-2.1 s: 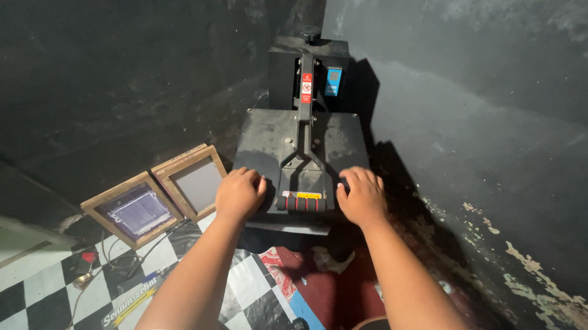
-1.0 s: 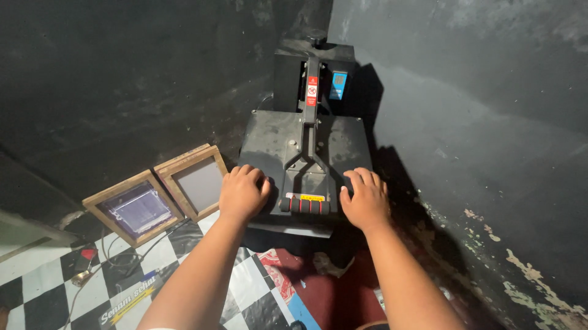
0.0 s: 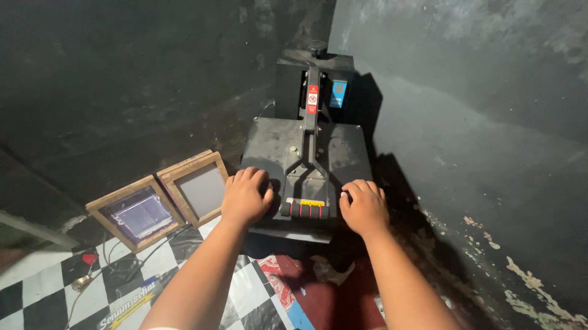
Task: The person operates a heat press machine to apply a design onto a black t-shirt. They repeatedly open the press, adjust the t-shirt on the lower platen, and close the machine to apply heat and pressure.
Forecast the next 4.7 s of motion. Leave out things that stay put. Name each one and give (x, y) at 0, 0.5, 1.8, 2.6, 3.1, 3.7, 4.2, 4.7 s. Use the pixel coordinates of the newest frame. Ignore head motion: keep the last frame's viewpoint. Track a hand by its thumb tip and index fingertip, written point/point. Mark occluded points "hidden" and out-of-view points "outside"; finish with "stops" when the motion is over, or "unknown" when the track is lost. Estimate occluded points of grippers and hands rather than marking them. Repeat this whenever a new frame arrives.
left hand: (271, 191)/(265, 179) (269, 189)/(265, 187) (186, 255)/(184, 240) (175, 280)/(150, 257) (186, 299)/(168, 281) (181, 303)/(181, 293) (192, 246)/(182, 223) (237, 171)/(225, 164)
right hand: (344, 195)/(345, 190) (345, 200)/(346, 197) (359, 262)/(361, 243) (381, 305)/(391, 284) (359, 320)/(365, 304) (369, 321)/(372, 300) (388, 201)/(391, 191) (352, 187)/(359, 180)

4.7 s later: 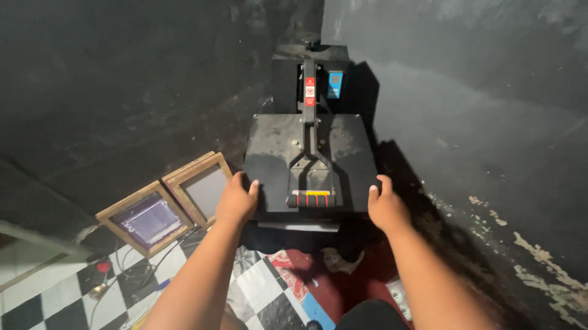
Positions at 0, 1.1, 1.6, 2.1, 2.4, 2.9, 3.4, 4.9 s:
left hand: (257, 181)/(243, 174) (256, 183)/(244, 174) (261, 183)/(250, 173) (275, 184)/(273, 173) (276, 188)/(271, 172) (276, 188)/(270, 172) (276, 188)/(270, 172) (244, 198)/(251, 192)
right hand: (374, 188)/(379, 180) (376, 189)/(378, 177) (318, 194)/(318, 184) (311, 209)/(310, 196) (316, 208)/(316, 200) (317, 208)/(317, 199) (316, 207)/(316, 200) (380, 198)/(373, 183)

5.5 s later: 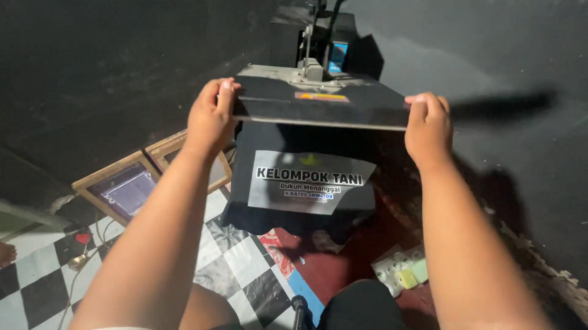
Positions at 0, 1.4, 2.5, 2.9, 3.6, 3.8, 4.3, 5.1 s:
left hand: (228, 83)/(238, 86) (275, 228)/(272, 205) (279, 198)/(272, 180) (277, 199)/(270, 180) stops
right hand: (419, 102)/(408, 106) (327, 222)/(325, 204) (323, 197)/(324, 180) stops

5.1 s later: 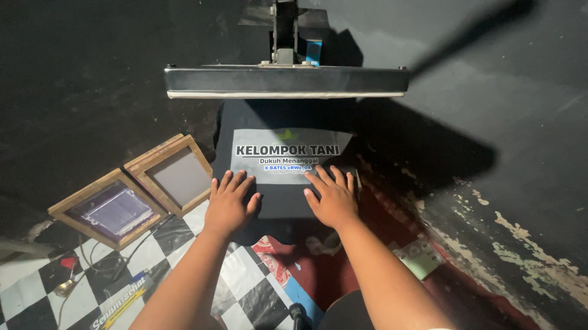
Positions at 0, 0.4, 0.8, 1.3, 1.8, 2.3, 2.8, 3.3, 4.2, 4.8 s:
black heat press lid with lever handle: (287, 79) (287, 79) (287, 79) (287, 79) (287, 79) (287, 79) (287, 79) (293, 81) (291, 143) (292, 145)
left hand: (258, 195)/(252, 178) (260, 195)/(253, 178) (260, 195)/(253, 177) (260, 195)/(252, 176) (260, 194)/(252, 177) (259, 195)/(251, 177) (235, 176)/(232, 165) (189, 62)/(178, 90) (215, 193)/(207, 216) (215, 194)/(206, 204)
right hand: (307, 192)/(307, 175) (308, 192)/(308, 175) (308, 192)/(308, 175) (307, 191)/(310, 173) (308, 192)/(309, 174) (308, 192)/(309, 174) (338, 164)/(335, 159) (404, 66)/(414, 86) (368, 182)/(373, 201) (340, 180)/(338, 156)

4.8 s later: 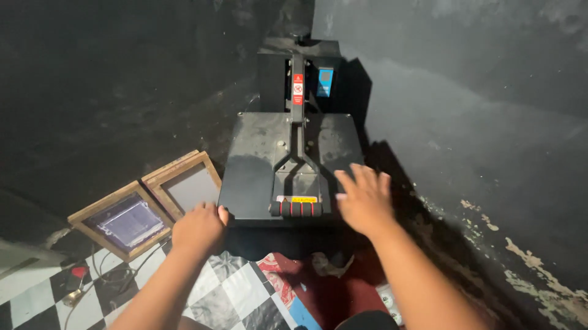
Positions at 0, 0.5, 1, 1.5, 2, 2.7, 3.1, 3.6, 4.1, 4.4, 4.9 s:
left hand: (222, 208)/(213, 218) (224, 210)/(236, 185) (150, 229)/(165, 203) (181, 199)/(199, 161) (241, 204)/(255, 164) (270, 189)/(260, 171) stops
right hand: (342, 198)/(340, 174) (319, 190)/(325, 177) (318, 183)/(322, 171) (330, 195)/(330, 179) (321, 190)/(327, 177) stops

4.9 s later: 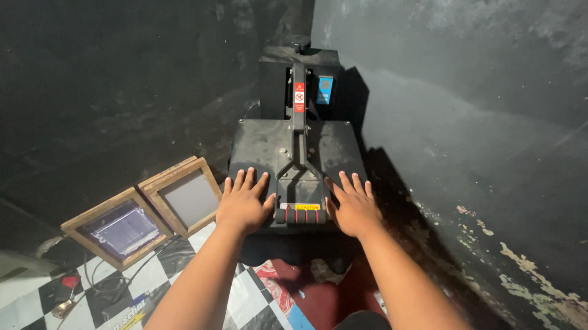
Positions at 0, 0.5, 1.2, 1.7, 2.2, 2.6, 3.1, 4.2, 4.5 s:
left hand: (275, 195)/(265, 176) (272, 196)/(261, 171) (267, 195)/(259, 199) (269, 200)/(262, 184) (273, 198)/(262, 182) stops
right hand: (324, 198)/(329, 181) (323, 201)/(328, 181) (294, 210)/(294, 195) (280, 224)/(288, 219) (289, 213)/(288, 213) (291, 212)/(289, 216) (280, 218)/(285, 212) (284, 217)/(287, 217) (282, 216)/(285, 212)

